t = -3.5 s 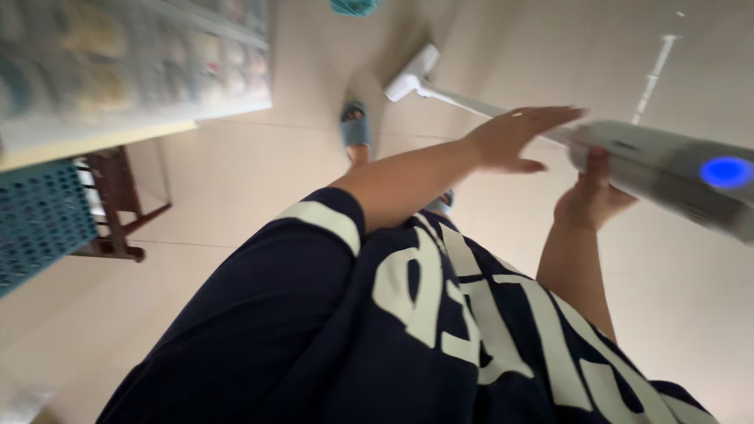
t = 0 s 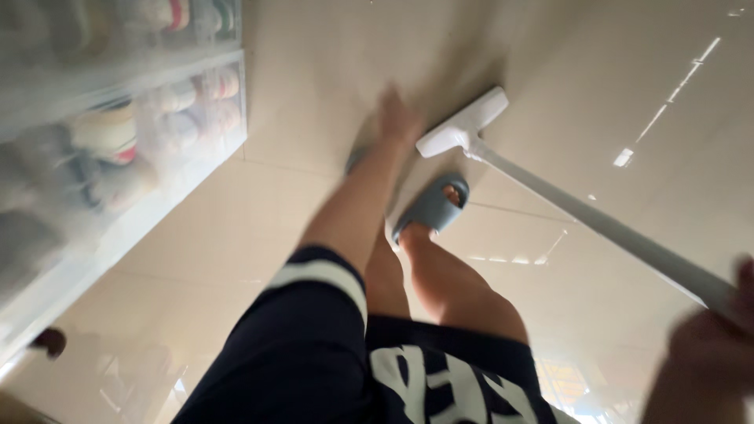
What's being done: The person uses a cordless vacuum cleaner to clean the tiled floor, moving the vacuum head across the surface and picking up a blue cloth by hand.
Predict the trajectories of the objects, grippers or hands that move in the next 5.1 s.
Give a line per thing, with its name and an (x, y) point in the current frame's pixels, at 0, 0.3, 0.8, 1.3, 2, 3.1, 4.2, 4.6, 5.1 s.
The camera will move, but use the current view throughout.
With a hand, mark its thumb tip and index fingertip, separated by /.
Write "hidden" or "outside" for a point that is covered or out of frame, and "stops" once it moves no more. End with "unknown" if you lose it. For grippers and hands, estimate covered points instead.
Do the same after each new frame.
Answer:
white cordless stick vacuum: (660, 259) (708, 284) outside outside outside outside outside outside outside
left hand: (423, 104)/(390, 82) (659, 420)/(687, 310) unknown

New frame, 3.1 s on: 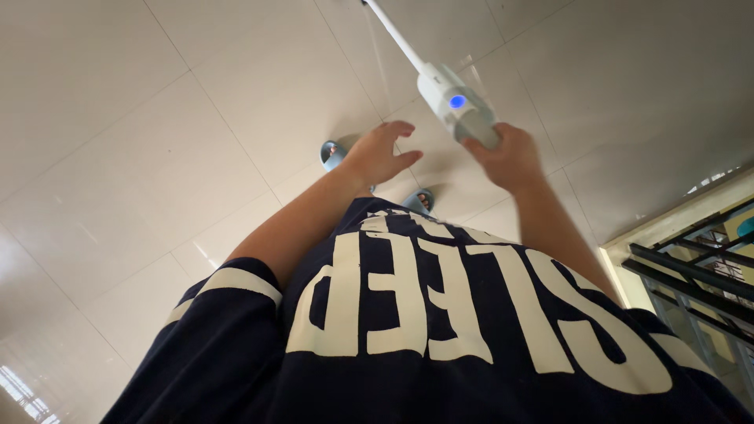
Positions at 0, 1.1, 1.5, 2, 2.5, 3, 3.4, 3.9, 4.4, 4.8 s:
white cordless stick vacuum: (441, 88) (516, 148) (488, 63) (503, 85) (486, 32) (501, 68) (509, 54) (473, 26) (527, 135) (508, 110)
left hand: (417, 156)/(411, 129) (439, 161)/(434, 136) (422, 156)/(417, 130) (396, 152)/(389, 129) (399, 143)/(392, 120) (398, 148)/(390, 127) (409, 148)/(403, 127) (414, 156)/(407, 135) (417, 162)/(411, 142) (440, 162)/(434, 139)
right hand: (465, 144)/(486, 145) (557, 206)/(585, 221) (515, 110)/(544, 111) (537, 137)/(567, 142) (513, 72)/(546, 71) (535, 121)/(569, 120) (542, 99)/(580, 92) (486, 81)/(511, 73) (553, 192)/(582, 203) (518, 156)/(544, 160)

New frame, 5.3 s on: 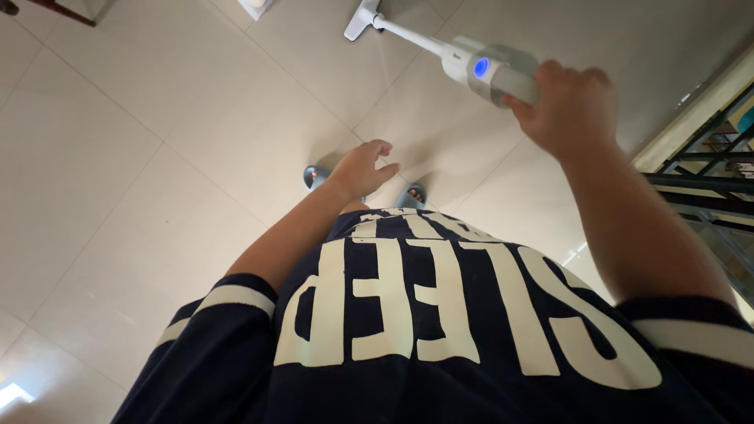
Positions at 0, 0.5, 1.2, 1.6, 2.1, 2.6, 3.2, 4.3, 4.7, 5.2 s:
white cordless stick vacuum: (467, 64) (503, 32) (482, 62) (500, 118) (416, 51) (468, 114) (419, 61) (447, 69) (458, 139) (426, 55)
left hand: (398, 167)/(389, 148) (395, 164)/(386, 145) (402, 154)/(393, 134) (405, 157)/(397, 136) (392, 157)/(382, 139) (389, 160)/(378, 143) (408, 160)/(397, 140) (374, 135)/(367, 115) (349, 105)/(347, 87) (363, 106)/(369, 87)
right hand: (508, 104)/(548, 94) (555, 52)/(596, 52) (526, 103)/(555, 105) (566, 166)/(603, 168) (448, 91)/(475, 81) (512, 162)/(542, 158) (451, 100)/(472, 86) (463, 122)/(484, 121) (477, 205)/(505, 228) (433, 98)/(456, 125)

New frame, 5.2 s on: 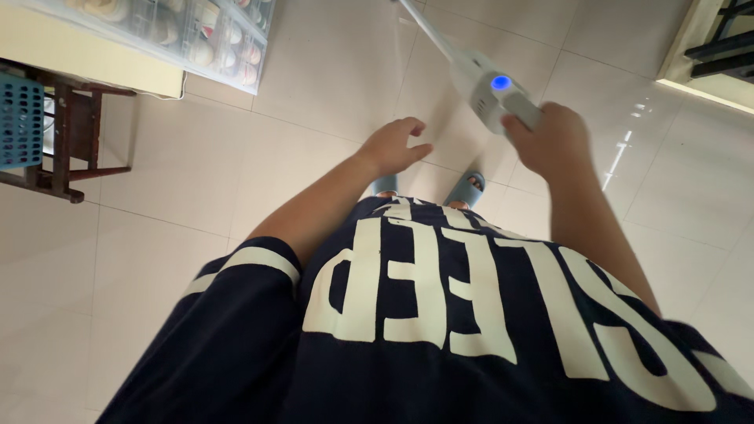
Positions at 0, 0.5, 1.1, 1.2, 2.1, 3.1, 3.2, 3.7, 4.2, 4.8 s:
white cordless stick vacuum: (477, 80) (501, 127) (449, 92) (464, 105) (417, 87) (514, 127) (541, 137) (460, 107) (484, 112) (447, 116)
left hand: (429, 149)/(421, 126) (418, 150)/(406, 129) (405, 154)/(391, 137) (408, 153)/(395, 134) (405, 160)/(389, 142) (482, 152)/(469, 110) (486, 162)/(475, 123) (470, 159)/(456, 115) (503, 165)/(472, 108) (480, 171)/(446, 120)
right hand: (504, 118)/(534, 129) (552, 194)/(579, 191) (487, 151)/(511, 134) (513, 171)/(535, 147) (478, 129)/(497, 105) (604, 158)/(607, 133) (645, 163)/(650, 140) (531, 131)/(525, 110) (555, 136)/(561, 113) (506, 154)/(505, 141)

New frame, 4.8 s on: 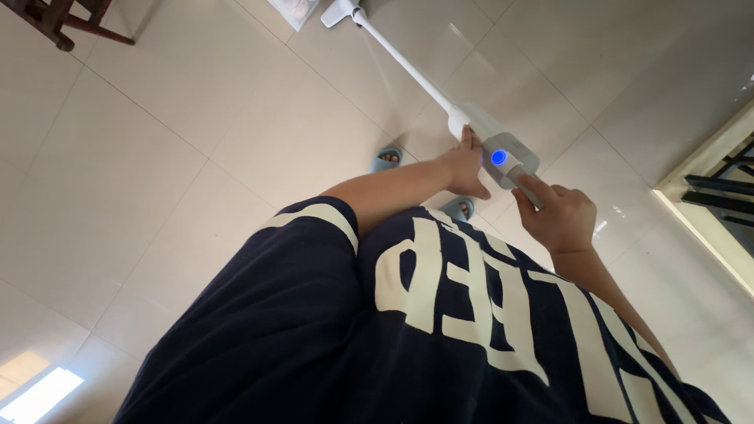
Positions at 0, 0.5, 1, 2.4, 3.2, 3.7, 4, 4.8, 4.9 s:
white cordless stick vacuum: (478, 134) (487, 110) (465, 58) (530, 149) (514, 134) (503, 136) (522, 247) (407, 265) (389, 302)
left hand: (483, 198)/(473, 138) (509, 189)/(485, 117) (510, 130)/(454, 62) (524, 224)/(527, 141) (513, 205)/(509, 125) (485, 198)/(514, 140) (487, 272)/(552, 238) (378, 278)/(429, 268) (365, 305)/(414, 307)
right hand: (517, 192)/(522, 180) (523, 176)/(529, 173) (507, 115)/(520, 118) (582, 208)/(596, 212) (560, 186)/(574, 190) (538, 196)/(556, 188) (563, 313)/(581, 321) (393, 323)/(405, 328) (372, 366)/(385, 366)

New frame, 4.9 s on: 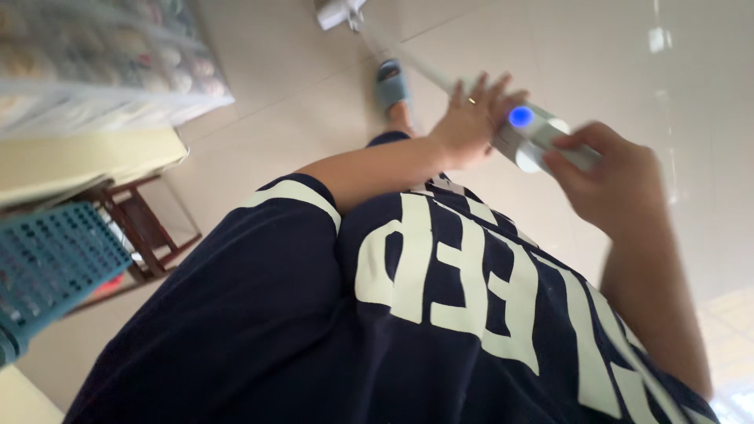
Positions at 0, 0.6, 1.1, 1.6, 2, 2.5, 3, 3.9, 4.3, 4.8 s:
white cordless stick vacuum: (497, 111) (466, 140) (394, 56) (439, 156) (421, 46) outside (598, 98) outside outside outside
left hand: (491, 150)/(528, 87) (468, 172)/(489, 120) (416, 103)/(415, 40) (422, 191)/(475, 154) (417, 106)/(454, 43) (459, 40)/outside (562, 153)/(643, 104) outside outside outside
right hand: (551, 158)/(565, 147) (503, 199)/(516, 191) (417, 119)/(432, 101) (440, 229)/(456, 232) (419, 114)/(434, 107) (490, 1)/outside (653, 166)/(671, 166) outside outside outside

